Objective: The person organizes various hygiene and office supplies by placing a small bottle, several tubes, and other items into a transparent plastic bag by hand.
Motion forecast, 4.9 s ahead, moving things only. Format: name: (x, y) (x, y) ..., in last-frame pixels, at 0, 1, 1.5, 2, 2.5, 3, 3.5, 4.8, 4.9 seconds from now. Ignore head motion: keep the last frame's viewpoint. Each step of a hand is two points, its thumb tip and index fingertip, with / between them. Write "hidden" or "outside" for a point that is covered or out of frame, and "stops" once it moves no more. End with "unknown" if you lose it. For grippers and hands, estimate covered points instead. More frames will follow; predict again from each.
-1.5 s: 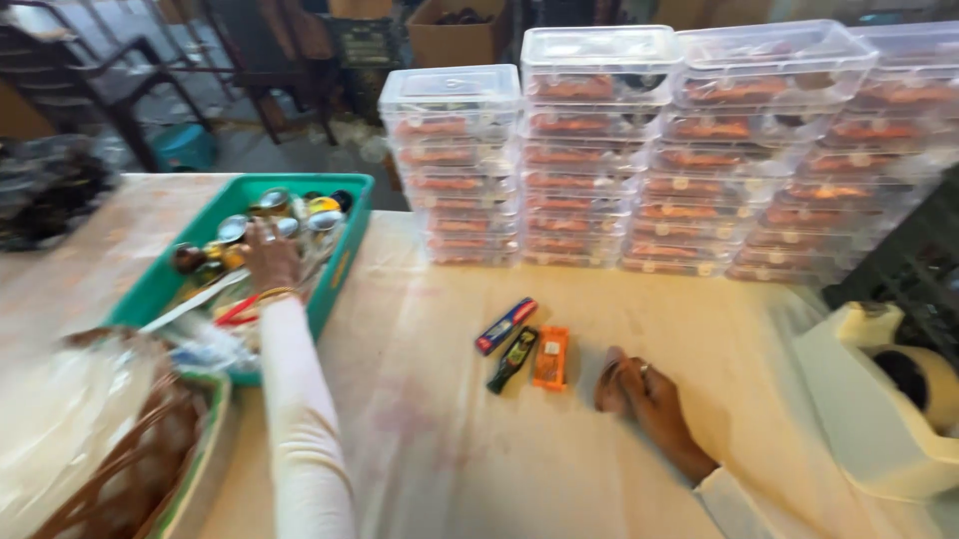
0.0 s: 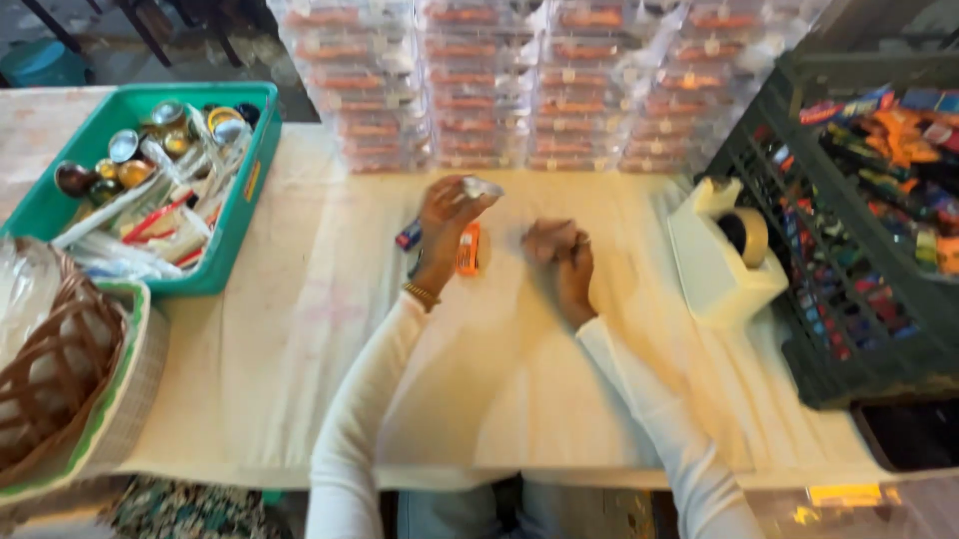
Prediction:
small shiny metal cup: (479, 190) (482, 222) (487, 223) (501, 239) (504, 243) (501, 239) (499, 244) (497, 229) (498, 230)
small brown cloth: (548, 240) (523, 229) (498, 244) (504, 252) (513, 251) (512, 248) (508, 250) (493, 261) (489, 264)
left hand: (483, 202)/(462, 178) (459, 216)/(477, 215) (470, 214)/(486, 207) (497, 230)/(508, 222) (501, 233)/(512, 225) (493, 231)/(503, 216) (501, 244)/(511, 226) (489, 231)/(495, 215) (492, 233)/(497, 214)
right hand: (564, 239)/(560, 236) (535, 238)/(535, 215) (507, 249)/(497, 231) (507, 249)/(513, 232) (514, 242)/(516, 235) (521, 236)/(523, 230) (517, 238)/(525, 228) (505, 256)/(512, 242) (500, 260)/(506, 246)

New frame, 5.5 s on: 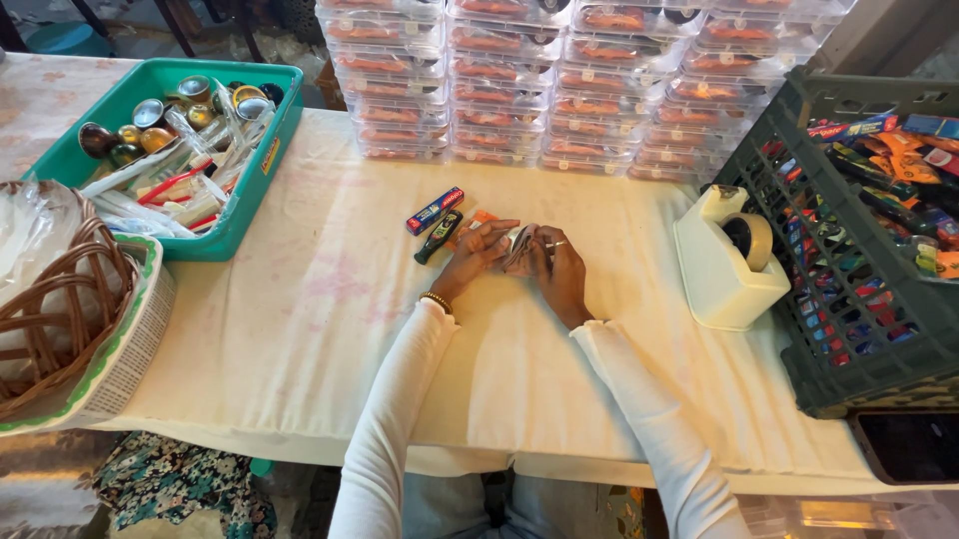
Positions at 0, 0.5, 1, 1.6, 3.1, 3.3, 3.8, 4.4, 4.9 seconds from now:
small shiny metal cup: (515, 240) (507, 245) (506, 231) (500, 229) (508, 238) (501, 226) (509, 233) stops
left hand: (508, 240)/(518, 224) (511, 251)/(517, 225) (507, 244)/(505, 209) (502, 237)/(505, 219) (507, 252)/(514, 220) (487, 225)/(492, 215) (504, 247)/(515, 218) (497, 231)/(503, 219) (513, 245)/(515, 215)
right hand: (533, 242)/(539, 230) (525, 248)/(529, 236) (524, 256)/(530, 240) (518, 253)/(517, 223) (537, 241)/(535, 216) (521, 255)/(519, 223) (526, 249)/(538, 212) (528, 251)/(527, 224) (540, 238)/(536, 220)

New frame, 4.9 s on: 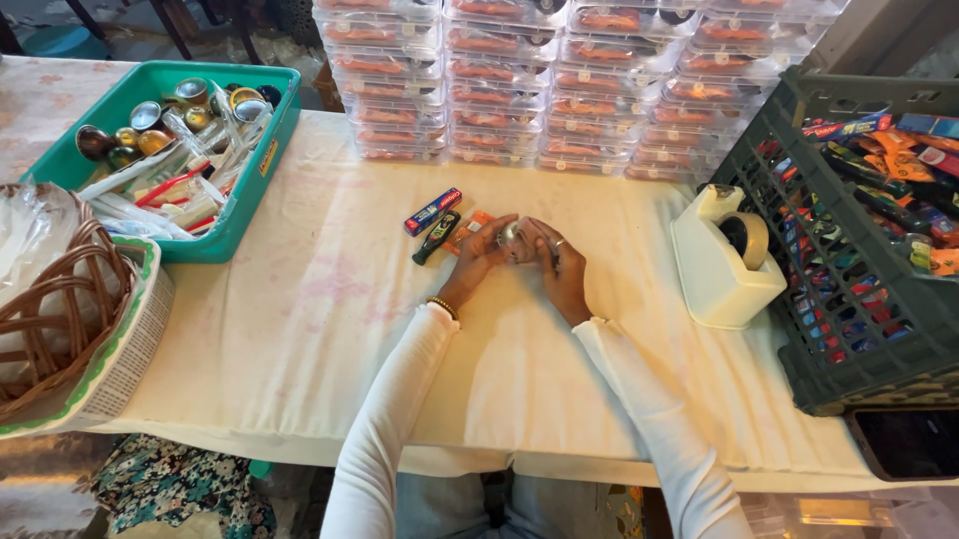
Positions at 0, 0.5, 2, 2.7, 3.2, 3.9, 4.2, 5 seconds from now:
small shiny metal cup: (509, 235) (513, 241) (535, 228) (538, 233) (528, 230) (520, 235) (512, 229) (517, 244)
small brown cloth: (521, 243) (528, 244) (538, 240) (542, 237) (543, 244) (531, 241) (511, 244) (528, 246)
left hand: (512, 246)/(515, 217) (509, 244)/(520, 226) (512, 265)/(537, 228) (516, 261)/(532, 226) (521, 245)/(514, 218) (513, 238)/(524, 221) (499, 226)/(510, 221) (512, 241)/(521, 228)
right hand: (539, 239)/(536, 221) (542, 240)/(538, 218) (544, 239)/(547, 212) (544, 240)/(546, 210) (552, 237)/(543, 219) (538, 242)/(543, 224) (521, 254)/(525, 237) (540, 239)/(541, 227)

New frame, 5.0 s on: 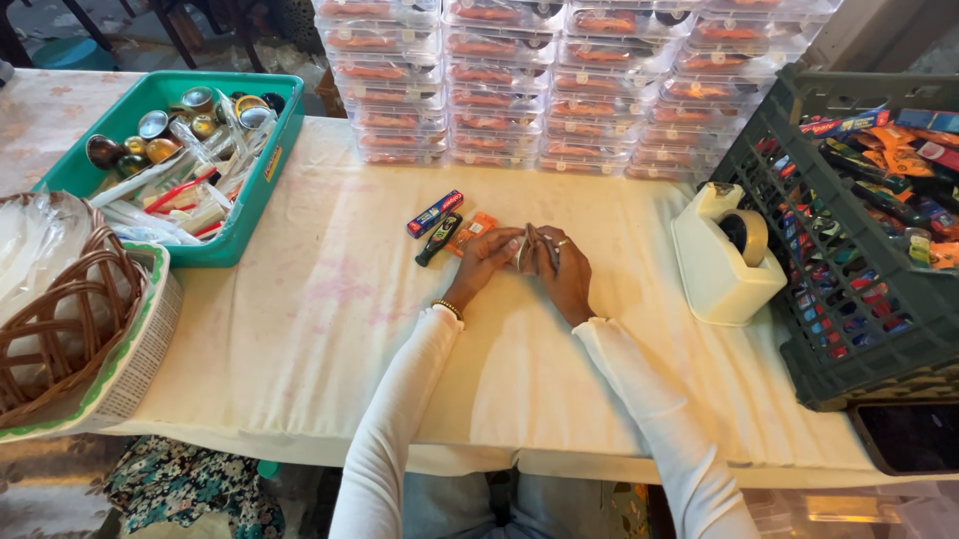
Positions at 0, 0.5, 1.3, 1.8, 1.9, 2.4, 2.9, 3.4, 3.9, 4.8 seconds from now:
small shiny metal cup: (518, 247) (519, 247) (510, 244) (532, 257) (532, 258) (449, 220) (466, 220) (476, 213) stops
small brown cloth: (529, 249) (534, 248) (511, 255) (539, 247) (546, 254) (539, 241) (594, 225) (606, 225) stops
left hand: (514, 244)/(522, 231) (519, 255)/(523, 229) (507, 244)/(517, 228) (536, 277)/(530, 243) (536, 278)/(531, 233) (464, 224)/(444, 196) (464, 238)/(455, 205) (13, 131)/outside outside outside
right hand: (540, 242)/(542, 230) (536, 246)/(540, 235) (517, 261)/(519, 243) (546, 243)/(542, 231) (543, 251)/(537, 240) (548, 241)/(547, 228) (557, 246)/(578, 211) (551, 252)/(565, 217) (553, 253)/(561, 224) (552, 255)/(561, 228)

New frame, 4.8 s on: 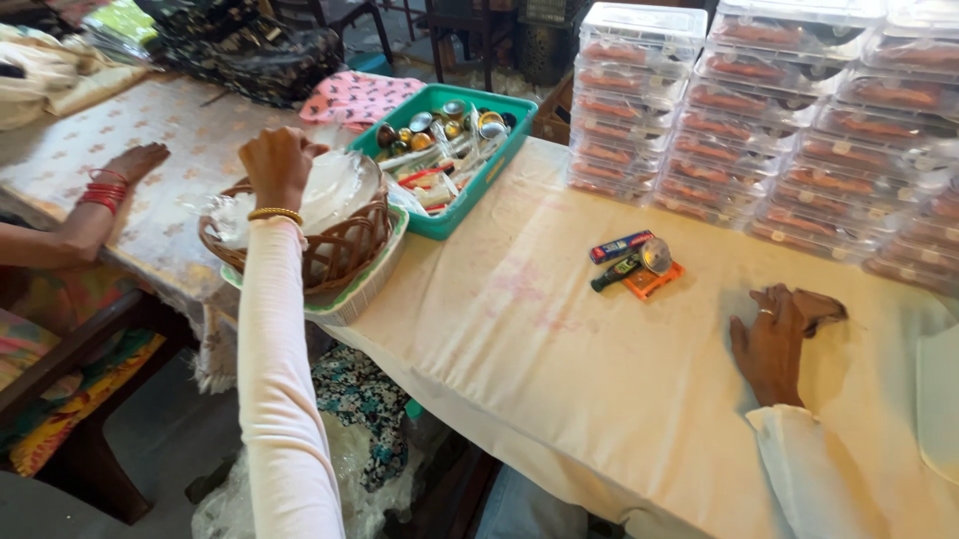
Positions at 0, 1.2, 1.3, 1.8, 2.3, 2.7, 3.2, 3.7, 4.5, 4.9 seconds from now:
transparent plastic bag: hidden (322, 161) (318, 154) (363, 61) (708, 265) (703, 284) (695, 277) (693, 267) (673, 288) (678, 279)
left hand: (324, 147)/(300, 142) (330, 166)/(325, 169) (305, 149)/(303, 150) (355, 83)/(354, 86) (715, 308)/(727, 295) (671, 261)/(656, 232) (633, 244)/(633, 243) stops
right hand: (732, 318)/(753, 293) (733, 315)/(750, 292) (731, 314)/(748, 292) (735, 311)/(750, 289) (769, 301)/(749, 286) (748, 304)/(746, 293) (735, 304)/(748, 290) (723, 309)/(730, 299) (727, 311)/(741, 304) (741, 305)/(751, 301)

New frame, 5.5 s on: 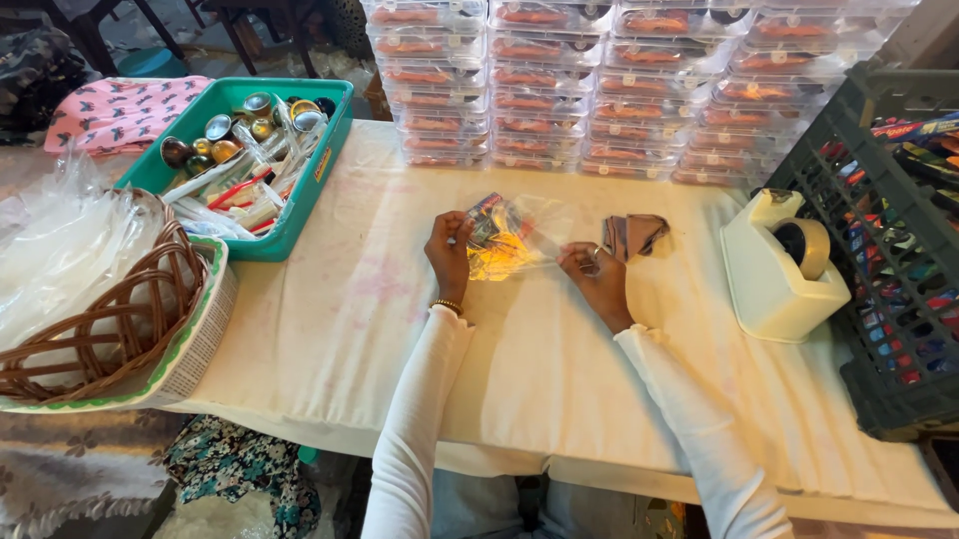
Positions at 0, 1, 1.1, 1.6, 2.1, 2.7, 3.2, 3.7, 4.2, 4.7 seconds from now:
small shiny metal cup: (505, 217) (505, 217) (505, 217) (505, 217) (505, 217) (505, 217) (505, 217) (505, 217) (526, 230) (527, 229)
blue and red toothpaste box: (481, 210) (481, 210) (481, 210) (481, 210) (481, 210) (481, 210) (481, 210) (482, 230) (526, 253) (527, 248)
small black bottle with green label: (482, 231) (482, 231) (482, 231) (482, 231) (482, 231) (482, 231) (489, 224) (494, 227) (507, 236) (507, 237)
small orange packet: (509, 238) (509, 238) (509, 238) (509, 238) (509, 238) (509, 238) (509, 238) (509, 238) (548, 244) (547, 242)
transparent plastic bag: (517, 240) (546, 267) (546, 260) (540, 255) (534, 255) (381, 236) (382, 233) (387, 231) (410, 232) (416, 231)
left hand: (470, 219)/(463, 217) (502, 232)/(506, 221) (505, 232)/(507, 215) (484, 231)/(491, 204) (508, 253)/(536, 227) (346, 235)/(365, 214) (344, 234)/(363, 215) (359, 230)/(377, 214) (390, 224)/(403, 212) (394, 222)/(406, 210)
right hand: (565, 258)/(568, 251) (553, 251)/(521, 232) (551, 235)/(518, 218) (519, 250)/(515, 211) (511, 283)/(512, 233) (499, 271)/(493, 253) (482, 248)/(481, 242) (492, 275)/(484, 266) (539, 261)/(554, 248) (549, 263)/(547, 251)

